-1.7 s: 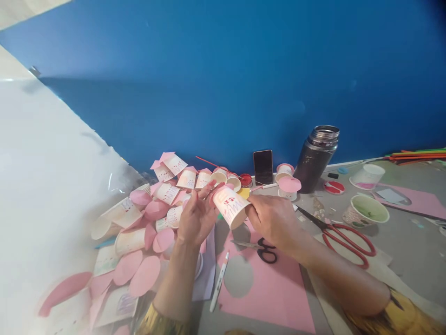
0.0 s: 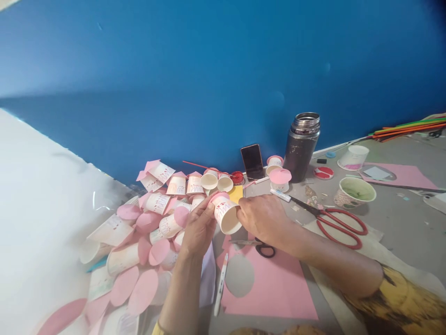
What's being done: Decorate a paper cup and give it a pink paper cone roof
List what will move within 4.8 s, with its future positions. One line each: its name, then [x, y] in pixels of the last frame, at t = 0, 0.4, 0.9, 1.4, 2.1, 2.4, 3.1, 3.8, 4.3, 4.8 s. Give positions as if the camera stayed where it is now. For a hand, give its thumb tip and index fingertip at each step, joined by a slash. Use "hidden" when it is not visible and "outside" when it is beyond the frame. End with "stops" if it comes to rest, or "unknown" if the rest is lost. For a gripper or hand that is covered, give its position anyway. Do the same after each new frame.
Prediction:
decorated paper cup with pink cone roof: [225, 212] [224, 212] [224, 212] [222, 210] [229, 203] [222, 205] [226, 211] [229, 211] [230, 214] [220, 207]
left hand: [212, 200]/[219, 192] [200, 194]/[217, 189] [200, 195]/[220, 192] [192, 201]/[212, 192] [222, 222]/[230, 224] [220, 221]/[225, 227] [228, 224]/[234, 233] [225, 224]/[233, 232] [226, 224]/[233, 233] [217, 222]/[222, 229]
right hand: [247, 209]/[248, 214] [246, 207]/[247, 216] [246, 209]/[248, 214] [242, 203]/[243, 215] [233, 202]/[228, 204] [240, 200]/[233, 190] [229, 204]/[226, 192] [233, 197]/[229, 186] [231, 205]/[225, 192] [235, 197]/[235, 195]

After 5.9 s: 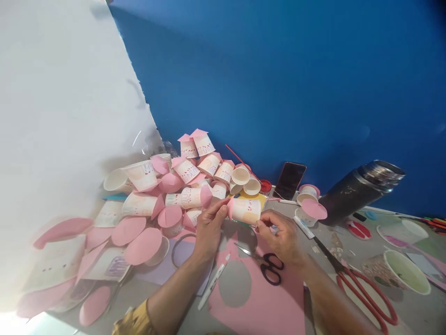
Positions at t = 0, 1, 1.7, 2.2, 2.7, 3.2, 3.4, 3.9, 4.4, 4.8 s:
decorated paper cup with pink cone roof: [244, 210] [246, 217] [245, 216] [243, 218] [243, 219] [244, 217] [245, 212] [255, 207] [246, 207] [241, 210]
left hand: [227, 204]/[229, 199] [228, 201]/[235, 204] [235, 211]/[235, 216] [234, 213]/[229, 225] [234, 214]/[230, 226] [234, 210]/[235, 211] [227, 202]/[231, 199] [237, 218]/[233, 206] [250, 223]/[244, 207] [243, 216]/[238, 205]
right hand: [259, 222]/[260, 230] [257, 235]/[257, 249] [255, 237]/[253, 244] [254, 241]/[249, 245] [254, 242]/[248, 246] [254, 236]/[251, 244] [257, 223]/[259, 240] [266, 212]/[266, 224] [260, 213]/[259, 223] [257, 218]/[257, 231]

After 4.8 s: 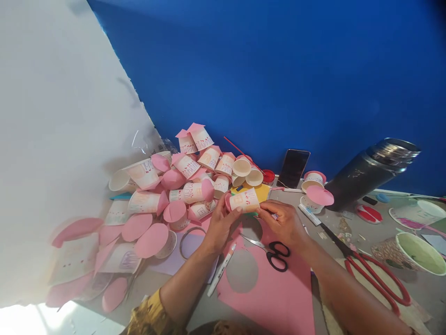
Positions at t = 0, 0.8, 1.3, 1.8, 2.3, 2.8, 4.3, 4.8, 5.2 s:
decorated paper cup with pink cone roof: [242, 201] [242, 203] [241, 205] [243, 206] [243, 208] [247, 204] [245, 210] [246, 214] [247, 214]
left hand: [244, 206]/[239, 196] [240, 203]/[235, 189] [218, 194]/[231, 185] [230, 200]/[232, 190] [233, 201]/[235, 192] [235, 203]/[231, 212] [237, 214]/[235, 191] [239, 214]/[247, 199] [237, 213]/[244, 199]
right hand: [259, 208]/[260, 220] [255, 213]/[259, 227] [253, 212]/[257, 225] [257, 207]/[258, 211] [254, 208]/[255, 213] [258, 206]/[260, 211] [256, 208]/[257, 213] [254, 210]/[258, 217] [255, 210]/[259, 216]

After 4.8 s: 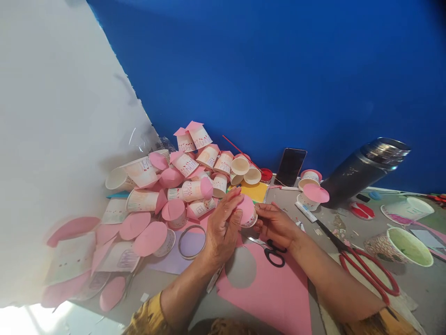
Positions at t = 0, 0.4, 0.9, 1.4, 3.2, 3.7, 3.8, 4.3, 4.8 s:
decorated paper cup with pink cone roof: [245, 211] [246, 212] [247, 209] [255, 212] [253, 211] [239, 197] [240, 198] [245, 207] [245, 206]
left hand: [238, 211]/[246, 197] [237, 210]/[243, 197] [234, 207]/[241, 194] [249, 218]/[251, 199] [254, 225]/[238, 182] [238, 204]/[218, 178] [239, 205]/[220, 179] [231, 201]/[231, 188] [239, 205]/[235, 188]
right hand: [253, 208]/[257, 215] [254, 207]/[258, 214] [255, 204]/[256, 209] [260, 202]/[266, 207] [260, 203]/[267, 209] [260, 208]/[251, 210] [257, 208]/[252, 213] [260, 206]/[262, 212] [260, 206]/[260, 211]

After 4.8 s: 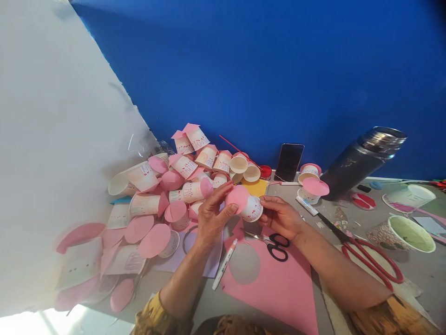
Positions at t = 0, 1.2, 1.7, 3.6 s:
decorated paper cup with pink cone roof: [244, 203] [248, 182] [232, 195] [150, 118]
left hand: [238, 203]/[233, 186] [237, 200]/[223, 184] [229, 197]/[213, 177] [140, 104]/[146, 99]
right hand: [259, 202]/[259, 207] [259, 195]/[254, 198] [254, 203]/[248, 205] [266, 222]/[266, 231]

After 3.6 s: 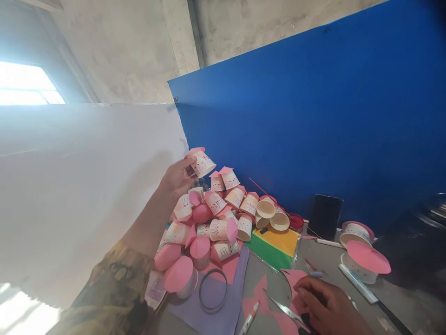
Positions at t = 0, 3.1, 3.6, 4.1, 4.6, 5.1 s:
decorated paper cup with pink cone roof: [201, 162] [177, 182] stops
plain white paper cup: hidden hidden hidden [200, 172] [288, 266] [294, 273]
left hand: [200, 158]/[203, 152] [212, 189]/[211, 184] [203, 191]/[201, 186] [206, 168]/[203, 161] [276, 266]/[273, 264] [294, 294]/[276, 251]

